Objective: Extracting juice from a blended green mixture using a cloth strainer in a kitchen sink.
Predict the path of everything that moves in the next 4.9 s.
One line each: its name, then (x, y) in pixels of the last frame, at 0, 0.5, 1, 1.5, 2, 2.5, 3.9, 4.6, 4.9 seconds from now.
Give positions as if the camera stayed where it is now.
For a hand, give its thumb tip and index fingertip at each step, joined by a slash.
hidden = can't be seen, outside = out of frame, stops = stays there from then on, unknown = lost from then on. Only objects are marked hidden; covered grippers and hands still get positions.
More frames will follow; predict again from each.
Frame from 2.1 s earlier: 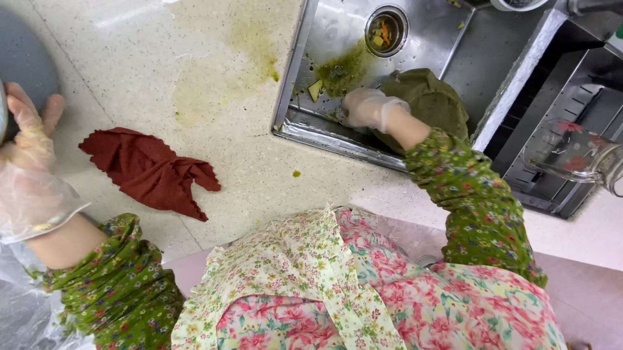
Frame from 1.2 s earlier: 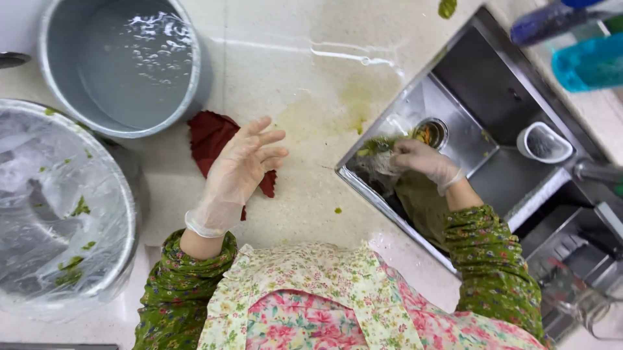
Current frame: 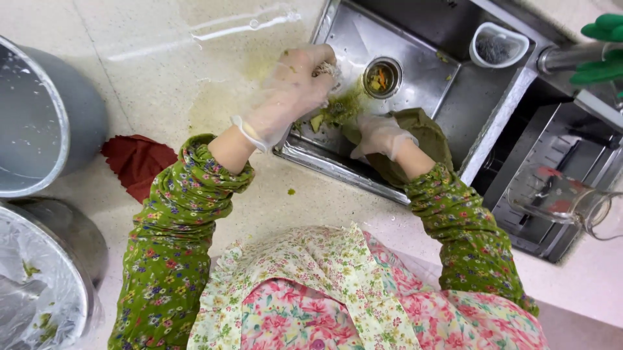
dark red cloth: (138, 163) (138, 163) (138, 163) (128, 163) (131, 161) (125, 158) (116, 159) (123, 156) (117, 156)
whitish mesh dishcloth: (327, 74) (348, 57) (251, 51) outside outside outside outside outside outside
green-stained cloth strainer: (414, 144) (389, 136) stops
left hand: (327, 73)/(329, 61) (334, 62)/(336, 43) (203, 162)/(179, 139) (155, 170)/(128, 152) (156, 168)/(137, 154) (151, 166)/(134, 153) (145, 168)/(128, 155) (146, 164)/(131, 153) (142, 164)/(128, 153)
right hand: (357, 150)/(362, 121) (397, 54)/(357, 41) (256, 55)/(247, 30) outside outside outside outside outside outside

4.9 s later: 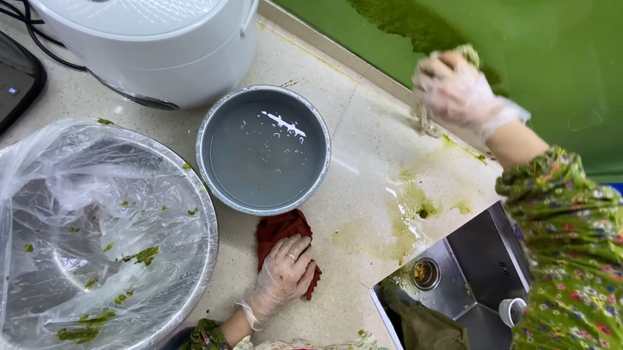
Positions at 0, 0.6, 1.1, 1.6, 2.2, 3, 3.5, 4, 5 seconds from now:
dark red cloth: (282, 235) (286, 232) (291, 231) (298, 229) (298, 237) (301, 248) (304, 243) (352, 243) (368, 26)
whitish mesh dishcloth: (450, 70) (444, 88) (471, 116) (480, 154) (415, 202) (418, 227) (459, 262) (428, 323) hidden
left hand: (312, 264)/(311, 251) (311, 264)/(311, 250) (313, 262)/(314, 248) (317, 260)/(319, 247) (318, 265)/(319, 252) (306, 273)/(302, 246) (307, 267)/(306, 243) (344, 236)/(344, 215) (309, 258)/(310, 232)
right hand: (431, 97)/(414, 90) (464, 113)/(435, 101) (488, 139)/(473, 125) (492, 156)/(510, 164) (418, 225)/(407, 203) (429, 231)/(412, 232) (456, 244)/(435, 241) (414, 273)/(401, 246) (346, 50)/(331, 27)

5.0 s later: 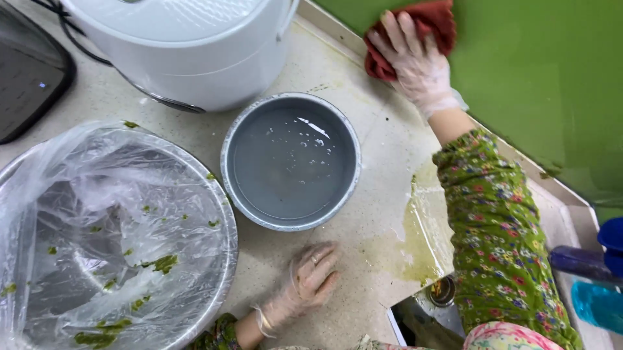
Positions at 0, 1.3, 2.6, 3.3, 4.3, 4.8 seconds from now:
dark red cloth: (419, 34) (507, 113) (382, 60) (510, 174) (433, 246) (466, 239)
left hand: (336, 276)/(338, 250) (338, 258)/(344, 241) (373, 239)/(381, 219) (378, 249)/(389, 233) (347, 283)/(357, 266) (332, 306)/(343, 290)
right hand: (389, 56)/(377, 32) (476, 123)/(469, 105) (377, 73)/(362, 51) (482, 162)/(520, 161) (431, 250)/(435, 233) (447, 245)/(465, 223)

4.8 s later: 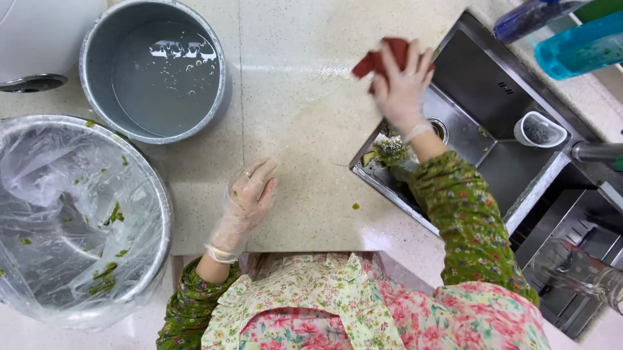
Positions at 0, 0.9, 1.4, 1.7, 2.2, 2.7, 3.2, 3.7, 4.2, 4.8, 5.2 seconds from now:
dark red cloth: (389, 60) (525, 145) (562, 176) (497, 138) (486, 137) (474, 131) (475, 135) (463, 125) (469, 132) (469, 141) (481, 129)
left hand: (273, 181)/(272, 162) (467, 158)/(477, 148) (537, 151)/(521, 145) (504, 153)/(478, 163) (488, 119)/(481, 137) (479, 130)/(476, 140) (473, 120)/(465, 129) (468, 130)/(471, 139) (465, 133)/(462, 132) (469, 132)/(472, 137) (485, 116)/(475, 120)
right hand: (376, 78)/(381, 45) (549, 136)/(525, 127) (574, 162)/(568, 155) (514, 130)/(499, 128) (487, 137)/(486, 130) (496, 132)/(474, 137) (494, 127)/(482, 126) (478, 133)/(475, 131) (465, 147)/(463, 149) (479, 134)/(473, 138) (481, 139)/(483, 132)

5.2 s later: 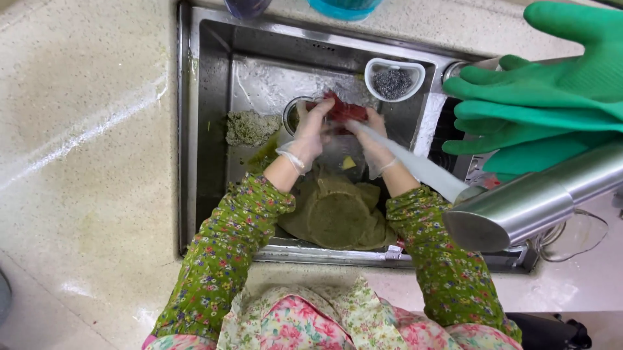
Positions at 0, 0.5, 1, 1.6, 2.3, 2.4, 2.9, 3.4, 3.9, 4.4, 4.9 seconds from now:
dark red cloth: (341, 113) (343, 127) (343, 146) (354, 112) (301, 192) (300, 179) (309, 156) (313, 195) (270, 232) outside (52, 207)
left hand: (331, 102)/(330, 102) (341, 103)/(348, 126) (361, 143)/(360, 141) (369, 112)/(371, 118) (318, 174)/(319, 185) (324, 174)/(314, 183) (332, 167)/(323, 176) (338, 194)/(322, 201) (270, 240)/(239, 219) outside outside
right hand: (346, 124)/(347, 112) (357, 106)/(345, 106) (347, 109)/(340, 98) (440, 120)/(453, 124) (293, 160)/(275, 139) (286, 157)/(267, 142) (304, 142)/(288, 129) (280, 160)/(270, 165) (277, 232)/(266, 216) outside (63, 232)/(41, 195)

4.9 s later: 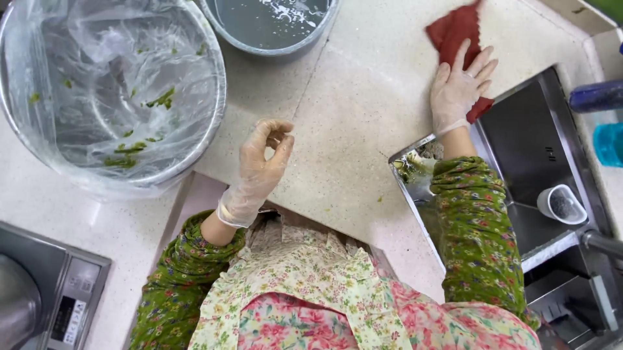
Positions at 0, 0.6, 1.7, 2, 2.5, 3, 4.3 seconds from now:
dark red cloth: (459, 47) (432, 161) outside outside outside (527, 3) (352, 112)
left hand: (290, 137)/(288, 125) (392, 185)/(385, 181) (326, 113)/(330, 97) (324, 94)/(329, 84) (333, 93)/(339, 85) (329, 88)/(333, 81) (309, 95)/(311, 82)
right hand: (432, 60)/(456, 36) (431, 179)/(437, 151) outside outside outside outside (356, 129)/(359, 132)

